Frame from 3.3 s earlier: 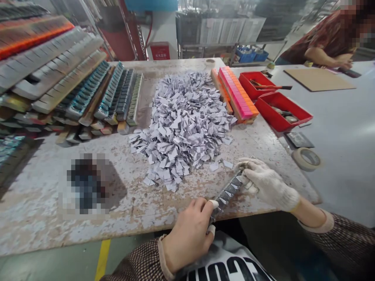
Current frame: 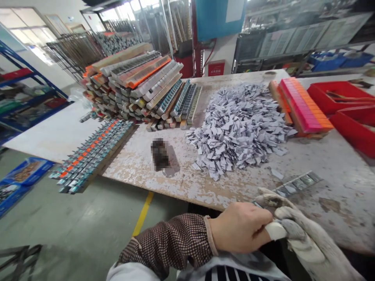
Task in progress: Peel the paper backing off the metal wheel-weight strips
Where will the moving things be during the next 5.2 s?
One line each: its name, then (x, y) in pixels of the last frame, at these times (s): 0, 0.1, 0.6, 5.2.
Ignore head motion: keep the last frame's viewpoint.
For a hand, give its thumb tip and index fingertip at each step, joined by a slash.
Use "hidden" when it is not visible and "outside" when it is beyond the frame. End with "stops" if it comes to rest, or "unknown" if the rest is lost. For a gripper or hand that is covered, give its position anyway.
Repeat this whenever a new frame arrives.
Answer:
left hand: (280, 234)/(263, 235) (273, 228)/(263, 225) (245, 214)/(256, 201) (257, 220)/(262, 200)
right hand: (274, 217)/(263, 198) (291, 211)/(277, 191) (310, 187)/(306, 185) (348, 188)/(337, 186)

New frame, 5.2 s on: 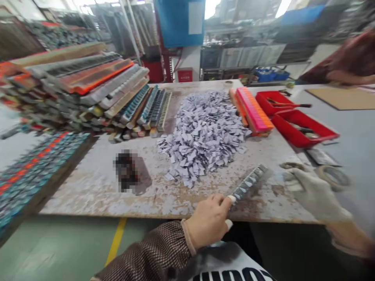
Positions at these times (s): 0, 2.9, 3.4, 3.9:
dark grey slotted strip: (244, 186) (235, 208) (243, 196) (250, 183)
left hand: (230, 224)/(233, 202) (238, 207)/(223, 213) (244, 219)/(229, 226) (243, 216)/(230, 222)
right hand: (289, 177)/(283, 177) (250, 201)/(241, 188) unknown

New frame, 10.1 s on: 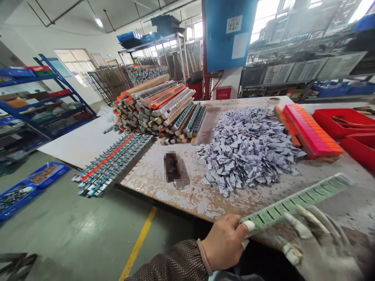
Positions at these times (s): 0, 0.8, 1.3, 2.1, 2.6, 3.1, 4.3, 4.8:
light green slotted strip: (296, 203) (297, 207) (298, 207) (296, 207) (291, 212) (291, 213) hidden hidden
small white paper piece: hidden hidden hidden hidden (225, 177) (217, 174) (284, 266) (278, 245)
left hand: (242, 244)/(250, 231) (210, 146)/(207, 143) (219, 161)/(213, 156) (223, 185)/(222, 178) (227, 179)/(228, 177) (225, 181)/(220, 177) outside/(262, 280) (274, 265)/(252, 261)

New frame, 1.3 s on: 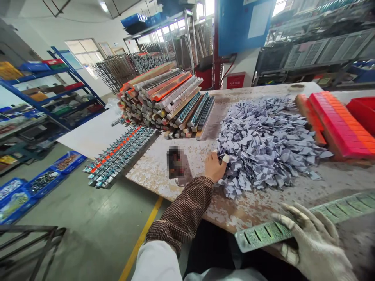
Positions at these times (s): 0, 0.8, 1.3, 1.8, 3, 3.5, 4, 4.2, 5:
light green slotted strip: (313, 219) (310, 219) (304, 223) (304, 225) hidden hidden (301, 219) (312, 215) (314, 211)
small white paper piece: hidden hidden (229, 176) (220, 174) outside (284, 262) (281, 243) hidden hidden
left hand: (224, 158)/(217, 152) (227, 185)/(225, 177) (231, 179)/(233, 177) (229, 181)/(224, 176) outside outside/(252, 273) (244, 256)/(242, 236) (258, 252)/(255, 233) (242, 222)/(235, 207)
right hand: (278, 231)/(275, 219) (273, 233)/(270, 219) (276, 238)/(276, 220) (277, 231)/(273, 214) unknown

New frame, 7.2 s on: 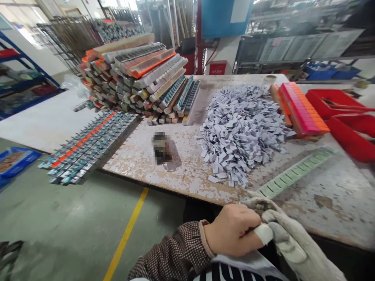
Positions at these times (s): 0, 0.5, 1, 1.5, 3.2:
left hand: (278, 240)/(250, 238) (248, 216)/(244, 201) (242, 201)/(236, 189) (228, 171)/(226, 172) (271, 224)/(255, 224)
right hand: (270, 220)/(259, 217) (265, 197)/(264, 199) (254, 197)/(253, 197) (270, 194)/(272, 196) (271, 213)/(264, 205)

